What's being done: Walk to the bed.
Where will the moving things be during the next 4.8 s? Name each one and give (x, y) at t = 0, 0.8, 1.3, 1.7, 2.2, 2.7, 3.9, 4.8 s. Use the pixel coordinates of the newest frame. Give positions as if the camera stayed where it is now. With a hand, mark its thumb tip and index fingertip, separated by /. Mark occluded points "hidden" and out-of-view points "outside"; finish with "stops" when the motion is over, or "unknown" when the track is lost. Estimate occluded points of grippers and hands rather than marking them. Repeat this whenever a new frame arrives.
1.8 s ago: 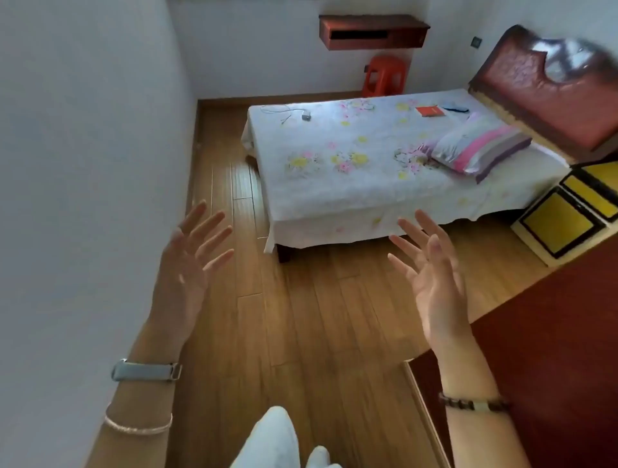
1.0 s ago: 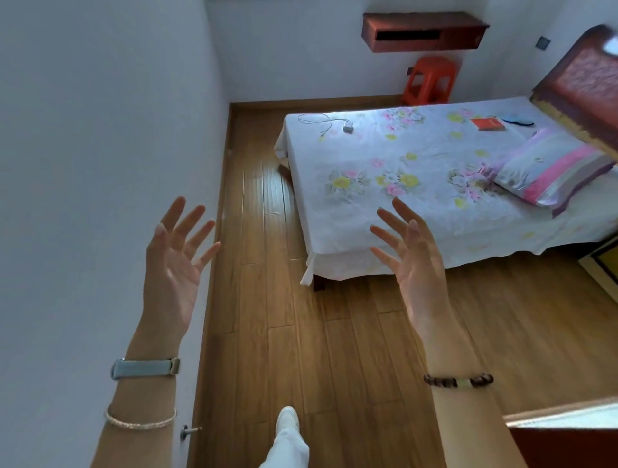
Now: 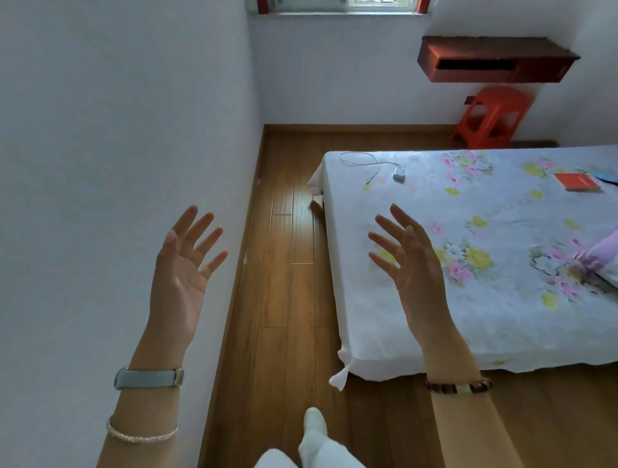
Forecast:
left hand: (173, 234)/(198, 207) (209, 93)/(221, 86) (226, 61)/(235, 58) (253, 29)/(259, 30) (265, 11)/(272, 14) outside outside outside
right hand: (406, 231)/(391, 206) (336, 101)/(332, 94) (328, 62)/(326, 60) (335, 36)/(333, 32) (341, 24)/(340, 24) (344, 6)/(346, 7) (431, 4)/(435, 2) (509, 3)/(517, 5)

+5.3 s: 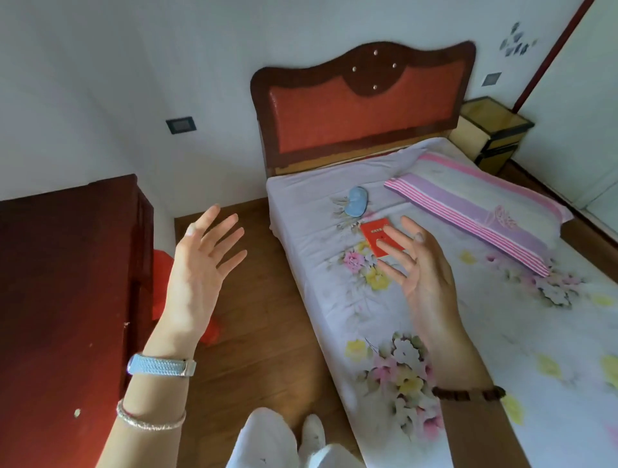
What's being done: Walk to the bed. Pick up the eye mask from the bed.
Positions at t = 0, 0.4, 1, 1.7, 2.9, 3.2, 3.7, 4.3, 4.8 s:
blue eye mask: (356, 202) (356, 202) (356, 202) (356, 202) (355, 200) (356, 200) (369, 167) (371, 115) (370, 122)
left hand: (196, 227)/(221, 207) (207, 151)/(229, 152) (251, 91)/(265, 91) (337, 108)/(343, 111) (352, 186)/(354, 188) (355, 188)/(356, 186) (360, 159)/(363, 160) (375, 111)/(385, 127) (373, 118)/(382, 127)
right hand: (416, 233)/(399, 217) (360, 175)/(356, 167) (351, 124)/(345, 118) (385, 143)/(382, 142) (360, 211)/(359, 215) (354, 210)/(355, 212) (378, 173)/(375, 172) (369, 107)/(369, 110) (382, 116)/(384, 114)

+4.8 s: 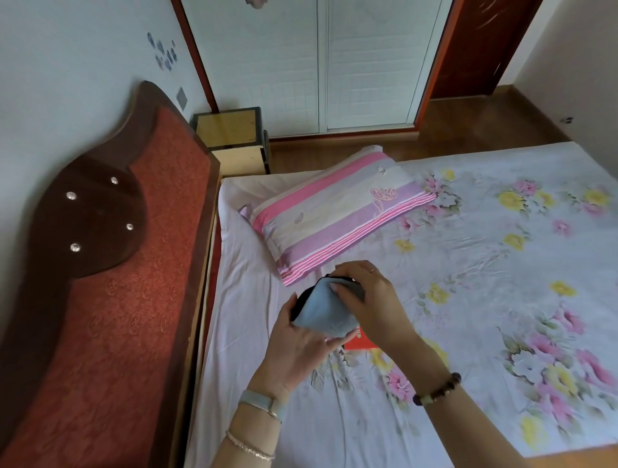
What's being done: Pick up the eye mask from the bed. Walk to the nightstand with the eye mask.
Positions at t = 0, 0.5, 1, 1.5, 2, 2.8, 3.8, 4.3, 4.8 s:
blue eye mask: (325, 308) (341, 322) (349, 328) (381, 332) (393, 351) outside outside outside outside
left hand: (307, 295)/(337, 290) (325, 303)/(342, 307) (339, 305)/(338, 309) (356, 303)/(364, 309) (379, 340)/(371, 318) outside outside outside outside
right hand: (338, 286)/(331, 278) (349, 299)/(350, 292) (369, 314)/(366, 308) (374, 326)/(387, 307) (419, 341)/(408, 333) outside outside unknown

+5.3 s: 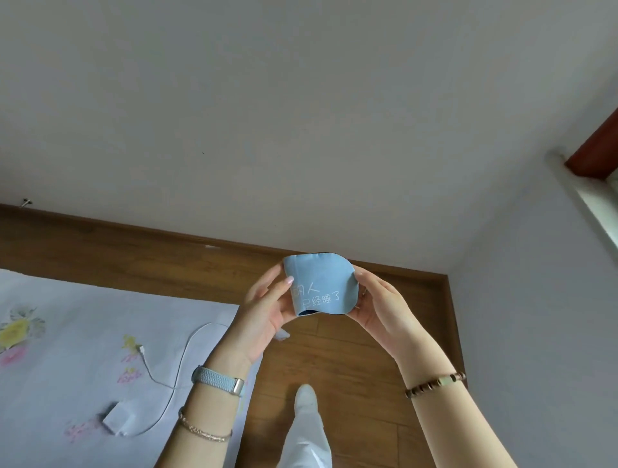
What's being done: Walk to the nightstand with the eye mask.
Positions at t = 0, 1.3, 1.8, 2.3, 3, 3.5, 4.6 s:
blue eye mask: (321, 283) (233, 131) (165, 134) (74, 130) outside outside outside
left hand: (293, 280)/(292, 260) (218, 129)/(215, 132) (145, 136)/(145, 138) (49, 136)/(49, 128) outside outside outside
right hand: (355, 274)/(339, 268) (244, 122)/(237, 121) (175, 125)/(168, 127) (84, 118)/(76, 124) outside outside outside

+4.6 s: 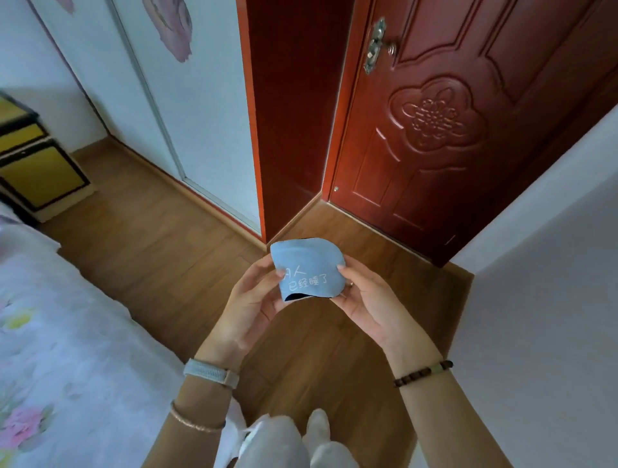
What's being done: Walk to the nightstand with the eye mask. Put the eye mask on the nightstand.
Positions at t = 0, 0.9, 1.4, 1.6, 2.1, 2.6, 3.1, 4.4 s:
blue eye mask: (308, 268) (149, 148) (95, 110) (77, 92) (34, 79) outside outside outside
left hand: (284, 271)/(288, 257) (124, 149)/(129, 148) (74, 112)/(71, 111) (57, 92)/(52, 93) (13, 73)/(9, 80) outside outside outside
right hand: (335, 266)/(328, 253) (169, 141)/(160, 139) (114, 103)/(102, 103) (96, 86)/(84, 86) (52, 74)/(44, 78) outside outside outside

